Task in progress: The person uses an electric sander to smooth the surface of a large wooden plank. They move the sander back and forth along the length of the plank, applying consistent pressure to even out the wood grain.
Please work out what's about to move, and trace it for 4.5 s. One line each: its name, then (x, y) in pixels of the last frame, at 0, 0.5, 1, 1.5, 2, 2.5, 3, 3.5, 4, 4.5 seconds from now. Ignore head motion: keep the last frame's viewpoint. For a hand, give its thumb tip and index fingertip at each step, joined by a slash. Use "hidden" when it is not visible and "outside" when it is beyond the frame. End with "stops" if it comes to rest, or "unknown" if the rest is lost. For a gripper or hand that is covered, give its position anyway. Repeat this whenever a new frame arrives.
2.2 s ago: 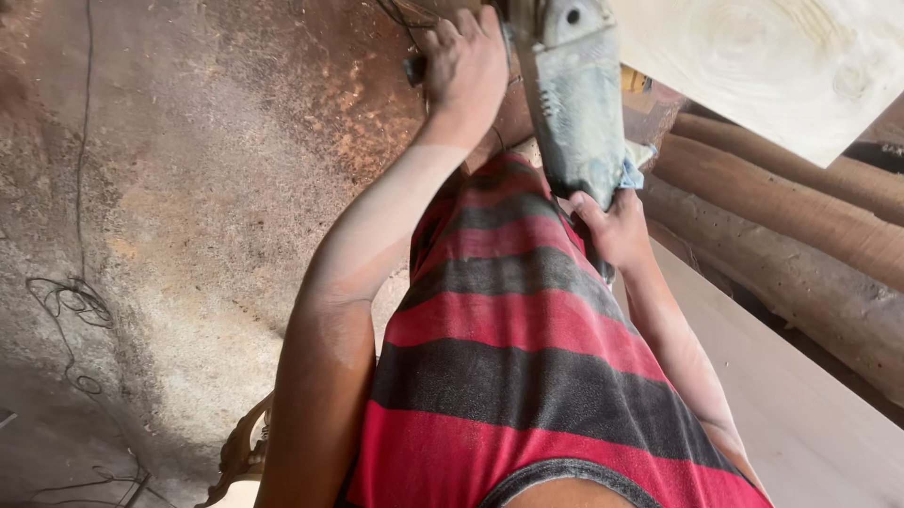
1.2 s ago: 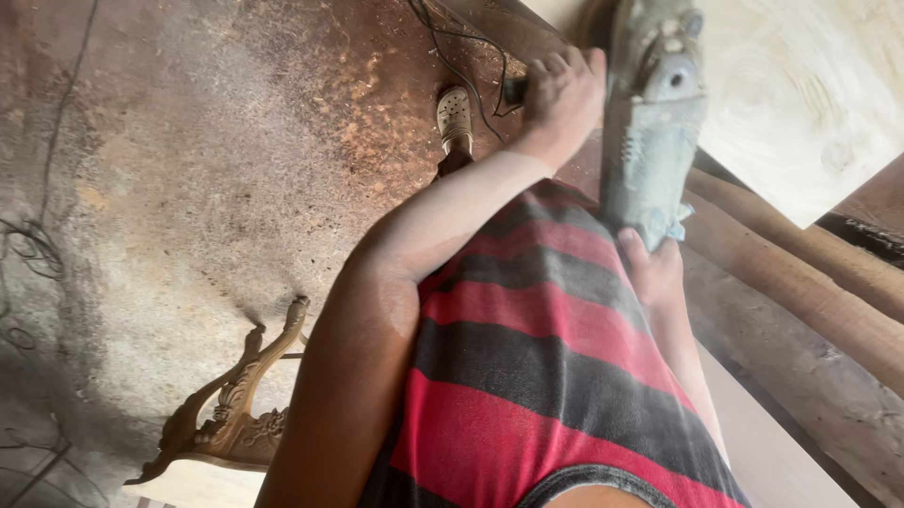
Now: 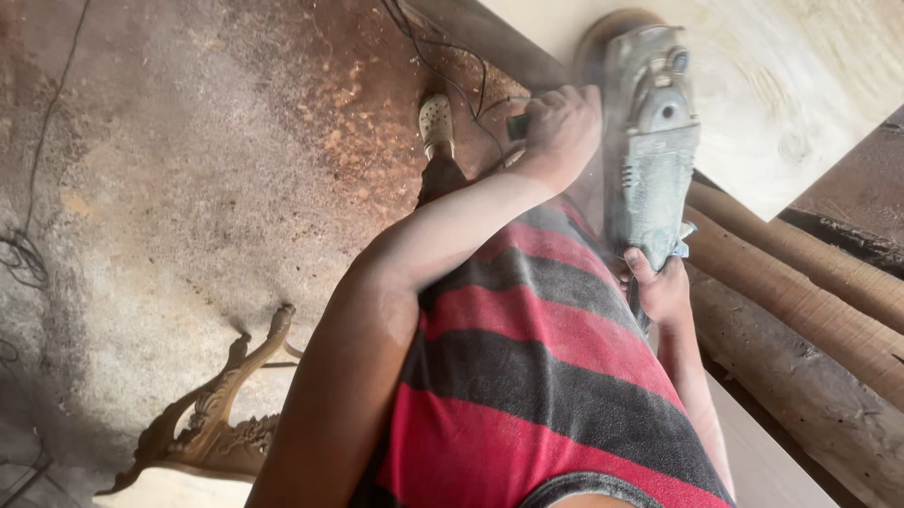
gray-blue electric disc sander: (653, 162) (680, 167) (491, 59) (482, 73) (555, 143) (567, 171) (456, 87) (399, 62) (419, 53) (428, 18)
left hand: (585, 104)/(578, 102) (631, 101)/(627, 92) (418, 23)/(414, 6) (404, 24)/outside (502, 81)/(496, 43) (536, 105)/(533, 67) (374, 18)/outside (294, 2)/outside outside outside
right hand: (631, 248)/(636, 253) (635, 258)/(657, 251) (500, 177)/(516, 163) (481, 177)/(511, 170) (536, 223)/(562, 215) (518, 256)/(555, 249) (436, 200)/(476, 188) (413, 182)/(460, 169) (419, 181)/(465, 160) (423, 128)/(478, 112)

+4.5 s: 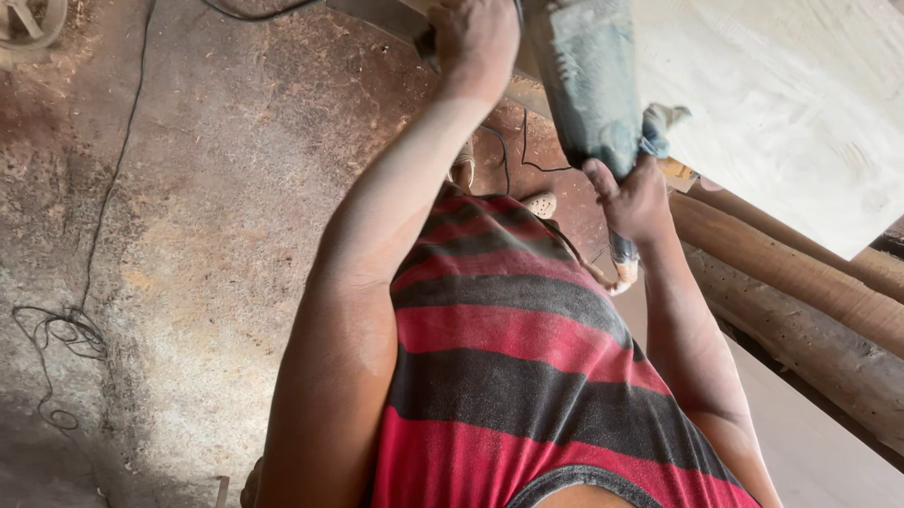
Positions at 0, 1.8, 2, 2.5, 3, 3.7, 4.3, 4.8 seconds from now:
gray-blue electric disc sander: (589, 59) (459, 31) (544, 57) (623, 104) (682, 145) (556, 62) (446, 36) (407, 5)
left hand: outside outside (449, 1)/outside (549, 48)/(539, 35) (640, 69)/(631, 71) (674, 338)/(673, 327) (603, 363)/(615, 336) (570, 359)/(585, 314)
right hand: (588, 160)/(630, 138) (478, 131)/(524, 105) (537, 162)/(590, 136) (603, 205)/(647, 210) (641, 234)/(662, 241) (538, 176)/(569, 184) (453, 155)/(503, 148) (422, 125)/(478, 127)

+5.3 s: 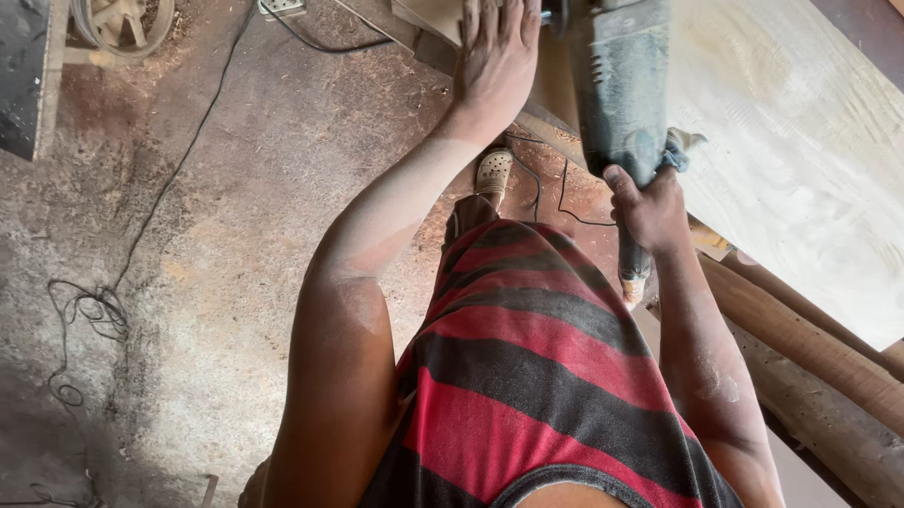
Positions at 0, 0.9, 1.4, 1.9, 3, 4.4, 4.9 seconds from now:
gray-blue electric disc sander: (623, 56) (736, 137) (773, 180) (607, 128) (702, 214) (616, 203) (705, 257)
left hand: (524, 22)/outside (663, 82)/(651, 76) (713, 118)/(714, 106) (523, 81)/(512, 76) (635, 160)/(628, 147) (546, 143)/(538, 138) (652, 196)/(644, 188)
right hand: (609, 166)/(638, 174) (723, 231)/(728, 232) (741, 268)/(733, 274) (606, 233)/(632, 214) (675, 301)/(701, 307) (595, 292)/(638, 284) (660, 337)/(685, 342)

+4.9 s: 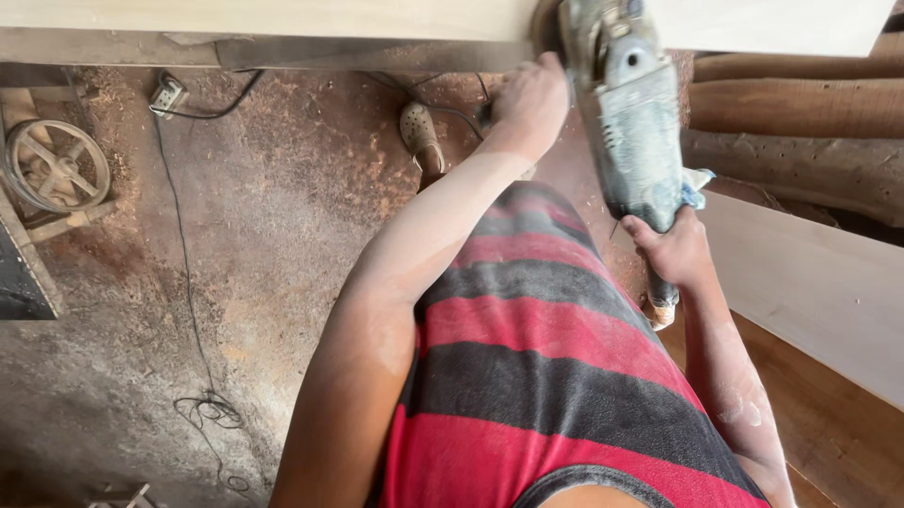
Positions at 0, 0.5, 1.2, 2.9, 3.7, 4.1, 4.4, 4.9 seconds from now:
gray-blue electric disc sander: (638, 116) (688, 125) (356, 81) (795, 109) (366, 58) (306, 66) (371, 77) (548, 94)
left hand: (550, 80)/(540, 75) (623, 65)/(620, 55) (263, 76)/(250, 70) (740, 27)/(745, 12) (298, 69)/(290, 67) (217, 66)/(230, 72) (283, 86)/(281, 87) (456, 50)/(446, 31)
right hand: (628, 224)/(668, 217) (649, 230)/(666, 228) (404, 177)/(453, 162) (738, 209)/(737, 216) (412, 159)/(447, 147) (342, 149)/(390, 108) (407, 168)/(451, 129) (555, 185)/(621, 166)

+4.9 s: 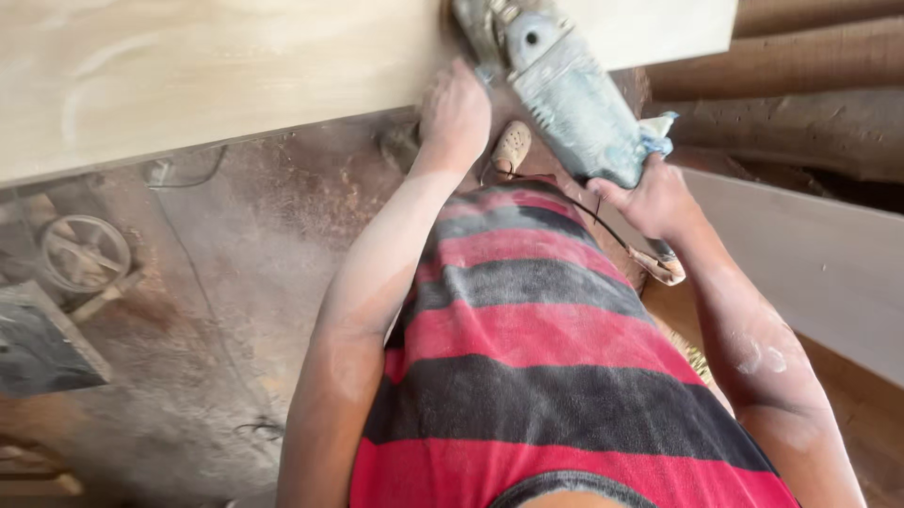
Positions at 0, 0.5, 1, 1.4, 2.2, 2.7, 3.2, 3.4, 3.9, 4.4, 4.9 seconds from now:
gray-blue electric disc sander: (565, 96) (662, 68) (628, 79) (683, 86) (501, 68) (302, 97) (325, 92) (398, 77) (520, 57) (544, 43) (596, 13)
left hand: (468, 73)/(455, 58) (572, 16)/(564, 3) (552, 29)/(545, 13) (603, 40)/(594, 28) (438, 86)/(417, 73) unknown
right hand: (588, 182)/(652, 150) (647, 166)/(692, 171) (624, 176)/(670, 182) (658, 188)/(685, 200) (553, 161)/(581, 159) (362, 169)/(393, 154) (377, 168)/(417, 128) (443, 165)/(482, 136) (544, 161)/(582, 144) (563, 151)/(609, 144) (569, 135)/(591, 160)

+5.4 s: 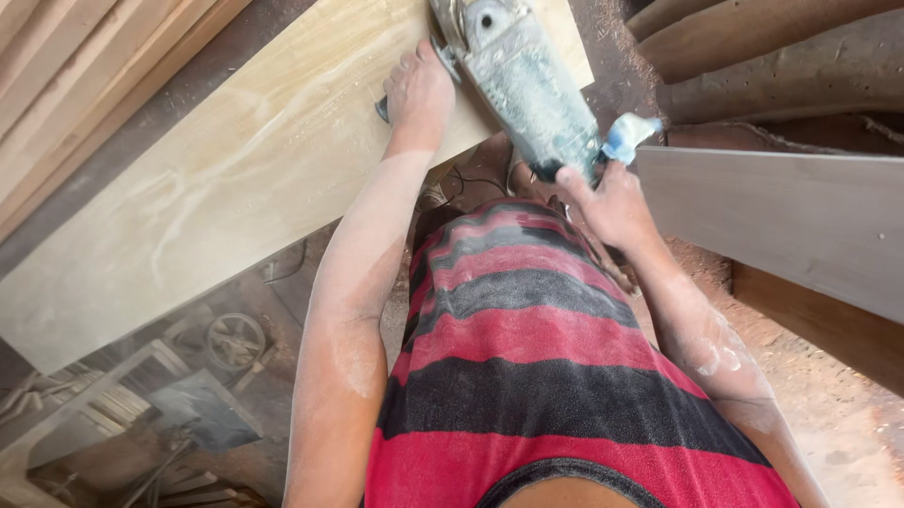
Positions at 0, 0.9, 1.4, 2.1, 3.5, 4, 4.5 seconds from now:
gray-blue electric disc sander: (520, 82) (528, 94) (536, 126) (584, 113) (303, 231) (426, 178) (470, 156)
left hand: (430, 64)/(420, 47) (442, 64)/(435, 55) (455, 114)/(448, 99) (487, 121)/(479, 112) (248, 248)/(254, 245) (362, 194)/(352, 194) (395, 168)/(384, 161)
right hand: (562, 172)/(607, 170) (560, 190)/(595, 179) (569, 220)/(605, 213) (628, 199)/(661, 179) (357, 273)/(380, 230) (485, 248)/(512, 212) (523, 235)/(559, 209)

